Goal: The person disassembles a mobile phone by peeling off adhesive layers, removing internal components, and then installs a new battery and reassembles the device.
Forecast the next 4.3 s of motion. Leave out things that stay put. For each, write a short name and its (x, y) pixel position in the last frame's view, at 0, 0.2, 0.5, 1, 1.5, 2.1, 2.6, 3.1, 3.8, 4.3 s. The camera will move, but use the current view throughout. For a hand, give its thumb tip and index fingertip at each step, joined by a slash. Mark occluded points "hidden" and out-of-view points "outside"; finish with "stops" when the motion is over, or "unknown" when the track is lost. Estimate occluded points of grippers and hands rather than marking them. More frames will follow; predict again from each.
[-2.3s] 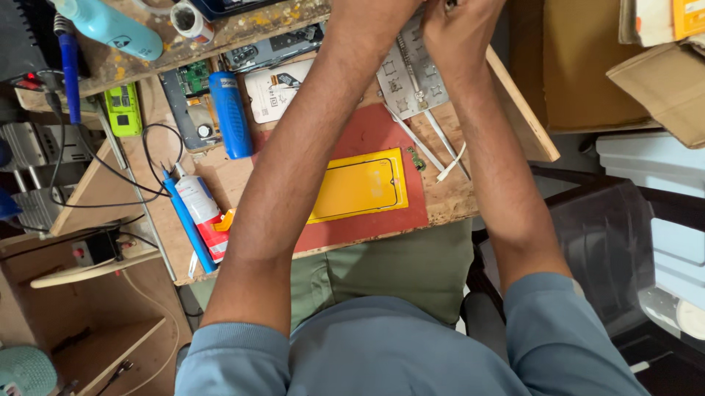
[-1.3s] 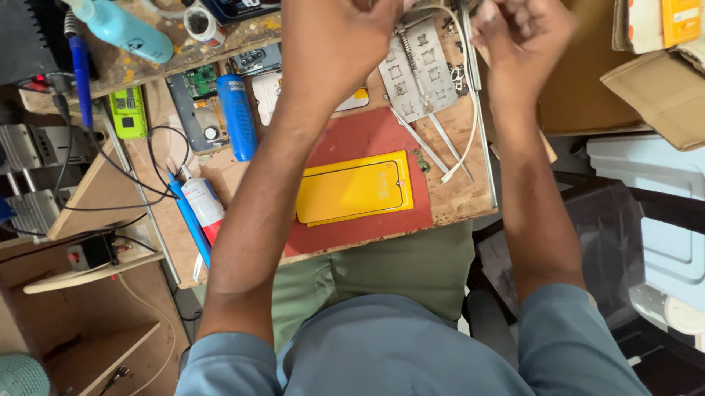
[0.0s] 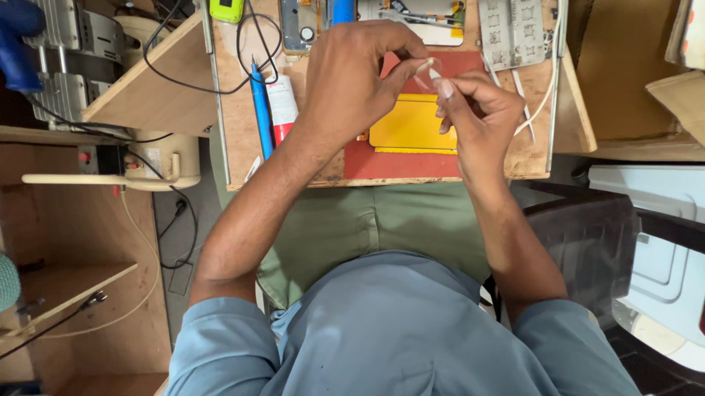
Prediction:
steel scalpel blade: (436, 77) (454, 79) (440, 82) (448, 71) stops
strip of clear tape: (423, 74) (410, 82) (387, 114) stops
left hand: (421, 64)/(417, 57) (411, 71)/(403, 71) (380, 95)/(376, 92) (384, 102)/(376, 93) (390, 105)/(386, 97) (383, 104)/(382, 95) (384, 101)/(386, 96) (383, 95)/(380, 87) (392, 94)/(387, 87) (395, 96)/(387, 86)
right hand: (444, 86)/(438, 83) (457, 94)/(454, 81) (451, 79)/(449, 77) (391, 130)/(383, 122) (391, 126)/(388, 124) (397, 131)/(384, 123) (398, 128)/(386, 120) (389, 119)/(391, 117) stops

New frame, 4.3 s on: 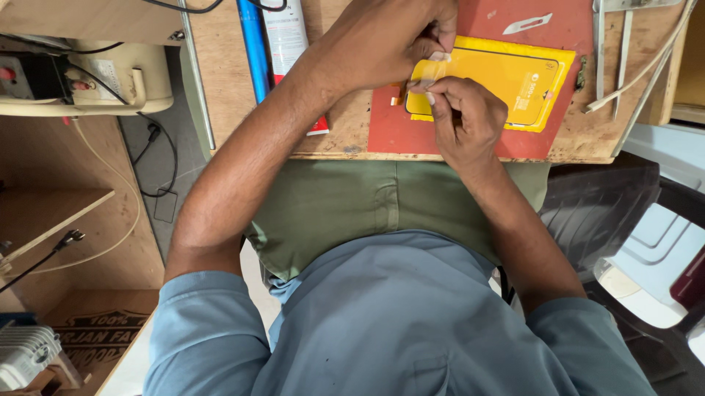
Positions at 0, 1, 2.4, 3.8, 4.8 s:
strip of clear tape: (430, 73) (427, 84) (421, 85) stops
left hand: (443, 51)/(436, 35) (426, 63)/(429, 54) (416, 63)/(424, 60) (416, 67)/(424, 66) (412, 65)/(424, 68)
right hand: (433, 86)/(438, 84) (425, 105)/(426, 96) (428, 107)/(421, 97) (430, 111)/(420, 102) (431, 113)/(419, 104)

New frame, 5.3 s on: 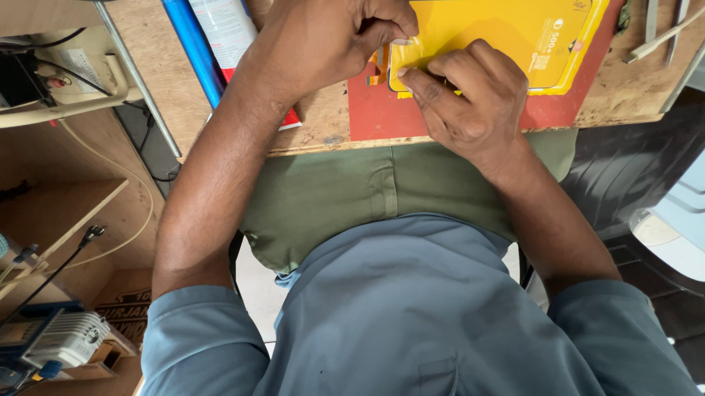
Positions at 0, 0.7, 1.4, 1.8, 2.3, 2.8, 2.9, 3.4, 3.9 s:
left hand: (398, 28)/(408, 28) (393, 29)/(406, 27) (393, 29)/(407, 26) (389, 33)/(405, 32) (396, 29)/(414, 10) (370, 57)/(376, 21) (371, 60)/(372, 18) (374, 60)/(363, 19) (367, 57)/(365, 21)
right hand: (423, 79)/(403, 70) (426, 80)/(406, 74) (407, 99)/(406, 74) (397, 122)/(397, 85) (402, 124)/(401, 84) (403, 111)/(399, 59) (400, 108)/(397, 51) (408, 92)/(416, 28) (402, 105)/(395, 53)

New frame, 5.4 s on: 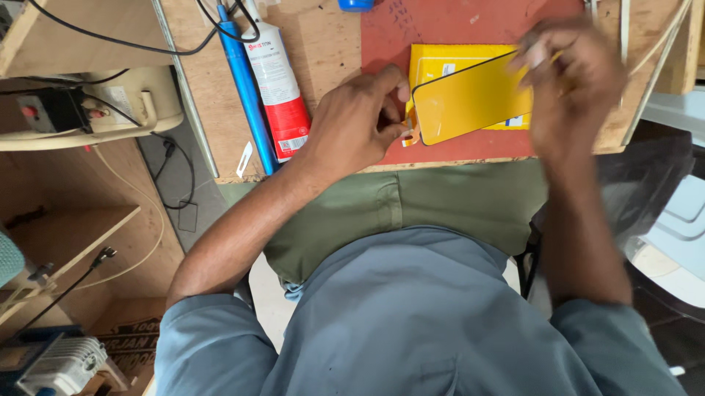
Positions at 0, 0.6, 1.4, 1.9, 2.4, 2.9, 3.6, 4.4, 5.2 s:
steel scalpel blade: hidden (441, 104) (421, 107) (419, 109) (418, 114) (432, 109) (459, 101) (452, 97) (451, 95)
left hand: (402, 129)/(397, 96) (402, 132)/(397, 107) (399, 131)/(393, 120) (400, 130)/(396, 120) (398, 131)/(396, 120) (399, 131)/(398, 120) (403, 118)/(403, 100) (411, 105)/(408, 99) (398, 119)/(408, 106)
right hand: (533, 54)/(531, 58) (447, 113)/(450, 106) (430, 111)/(429, 100) (423, 107)/(426, 102) (423, 116)/(427, 113) (441, 122)/(440, 112) (466, 101)/(469, 97) (455, 102)/(459, 102) (454, 101)/(457, 102)

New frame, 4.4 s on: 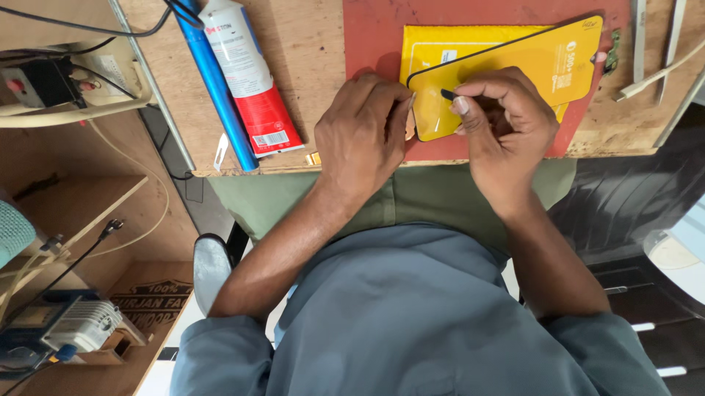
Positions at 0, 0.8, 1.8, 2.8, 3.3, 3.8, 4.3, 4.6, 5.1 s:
phone display with yellow film and flex cable: (507, 76) (505, 77) (492, 80) (491, 80) (481, 90) (487, 105) (511, 119) (516, 126) (517, 128)
steel scalpel blade: (451, 96) (449, 95) (409, 103) (424, 127) (451, 77) (479, 25) stops
strip of clear tape: (427, 110) (425, 110) hidden (425, 111) (424, 116) (435, 127) (460, 141) stops
left hand: (406, 99)/(402, 93) (392, 114)/(402, 101) (394, 135)/(387, 117) (389, 134)/(378, 125) (397, 133)/(375, 121) (398, 136)/(386, 118) (420, 149)/(423, 137) (421, 151)/(423, 140) (427, 150)/(432, 135)
right hand: (458, 97)/(462, 96) (457, 95)/(461, 97) (425, 113)/(429, 102) (444, 126)/(453, 127) (467, 112)/(480, 47) (462, 155)/(479, 88) (470, 168)/(513, 92) (457, 174)/(510, 98) (472, 166)/(509, 79)

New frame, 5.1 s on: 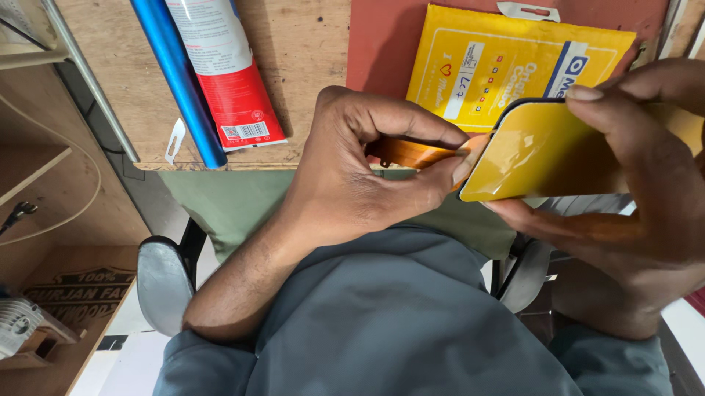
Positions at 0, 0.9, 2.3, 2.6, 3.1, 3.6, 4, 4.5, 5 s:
phone display with yellow film and flex cable: (573, 150) (575, 157) (577, 150) (587, 142) (604, 117) (664, 136) (633, 141) (640, 149) (634, 137)
strip of clear tape: (501, 161) (508, 168) (509, 157) (519, 151) hidden hidden hidden hidden hidden
left hand: (460, 163)/(466, 146) (461, 161)/(462, 151) (455, 167)/(450, 154) (488, 207)/(468, 165) (434, 78)/(507, 92) (313, 95)/(524, 144) (567, 202)/(586, 158) (550, 217)/(574, 187) (552, 206)/(573, 186)
right hand: (499, 180)/(578, 93) (511, 185)/(595, 104) (504, 170)/(584, 110) (505, 173)/(605, 103) (512, 189)/(650, 58) (541, 155)/outside (538, 193)/outside (634, 168)/outside (616, 154)/outside

